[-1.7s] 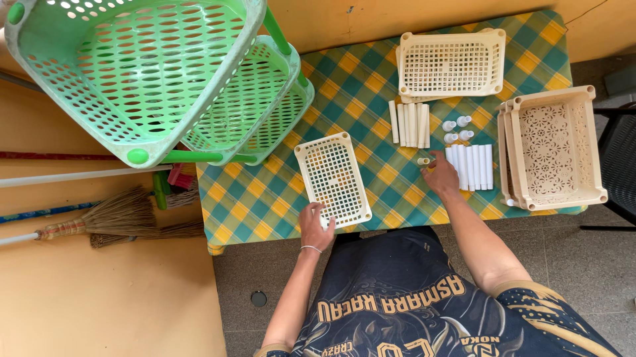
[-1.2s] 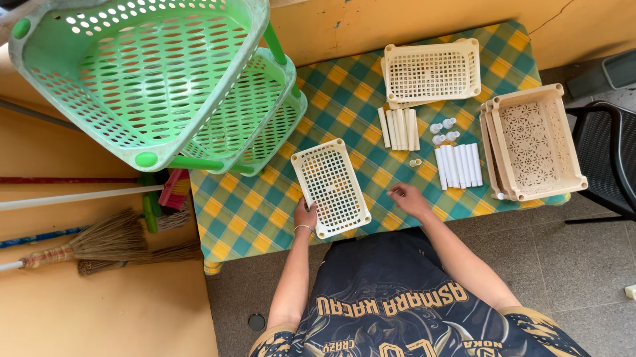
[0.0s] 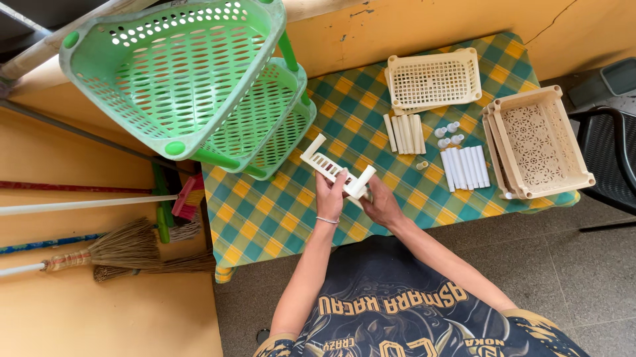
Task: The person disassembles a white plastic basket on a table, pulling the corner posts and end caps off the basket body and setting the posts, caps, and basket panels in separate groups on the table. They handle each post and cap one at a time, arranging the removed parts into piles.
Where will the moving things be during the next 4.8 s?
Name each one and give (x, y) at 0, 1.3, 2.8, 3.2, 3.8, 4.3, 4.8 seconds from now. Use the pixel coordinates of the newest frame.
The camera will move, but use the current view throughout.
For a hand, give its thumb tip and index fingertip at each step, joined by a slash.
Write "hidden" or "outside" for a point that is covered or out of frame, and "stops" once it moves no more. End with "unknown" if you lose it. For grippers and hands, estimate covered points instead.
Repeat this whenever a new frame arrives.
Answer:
white perforated plastic basket: (336, 174) (351, 189) (317, 199) (329, 206) (336, 179) (345, 179) (344, 181)
short cream corner post: (364, 178) hidden hidden hidden (423, 165) stops
short cream corner post: (314, 147) (354, 150) (329, 168) (347, 176) (359, 180) (357, 184) (371, 186)
left hand: (339, 172)/(335, 166) (345, 179)/(348, 170) (317, 203)/(314, 191) (333, 195)/(329, 201) (342, 184)/(338, 186) stops
right hand: (358, 197)/(359, 180) (338, 211)/(342, 201) (410, 177)/(412, 169) (409, 180)/(413, 170) (355, 185)/(355, 172) (347, 185)/(351, 175) (358, 185)/(363, 177)

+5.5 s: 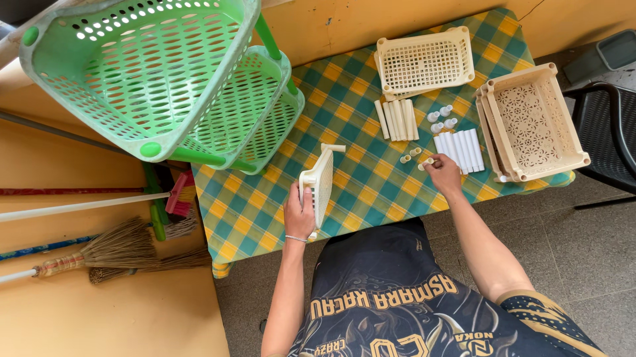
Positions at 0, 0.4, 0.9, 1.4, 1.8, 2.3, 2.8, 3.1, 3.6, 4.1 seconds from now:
white perforated plastic basket: (318, 188) (318, 187) (313, 186) (339, 177) (339, 178) (320, 193) (327, 194) (312, 188) (315, 178) (328, 187)
short cream corner post: (336, 148) (336, 148) (336, 140) (384, 140) (392, 151) (369, 179) (379, 185) (391, 177) (442, 160) (435, 165)
left hand: (307, 187)/(308, 183) (303, 190)/(304, 184) (291, 194)/(292, 188) (310, 194)/(314, 184) (303, 227)/(308, 209) (358, 195)/(353, 178) (363, 198)/(360, 176) (344, 190)/(340, 171) (345, 193)/(344, 183) (358, 200)/(356, 188)
right hand: (423, 164)/(430, 158) (415, 166)/(418, 158) (429, 167)/(432, 161) (396, 128)/(386, 140) (388, 157)/(387, 162) (363, 179)/(366, 188) (365, 183)/(369, 192) (390, 176)/(381, 180) (437, 162)/(439, 158) (430, 167)/(434, 158)

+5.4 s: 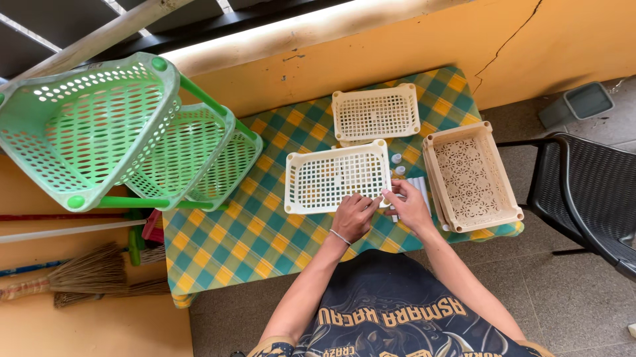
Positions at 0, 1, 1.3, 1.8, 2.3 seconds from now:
white perforated plastic basket: (337, 178) (380, 117) (377, 110) stops
left hand: (371, 210)/(381, 198) (336, 138)/(332, 130) (340, 121)/(335, 115) (338, 132)/(332, 127) (342, 132)/(339, 126)
right hand: (385, 192)/(385, 185) (425, 127)/(428, 122) (416, 114)/(422, 109) (415, 125)/(420, 120) (413, 117)/(417, 107)

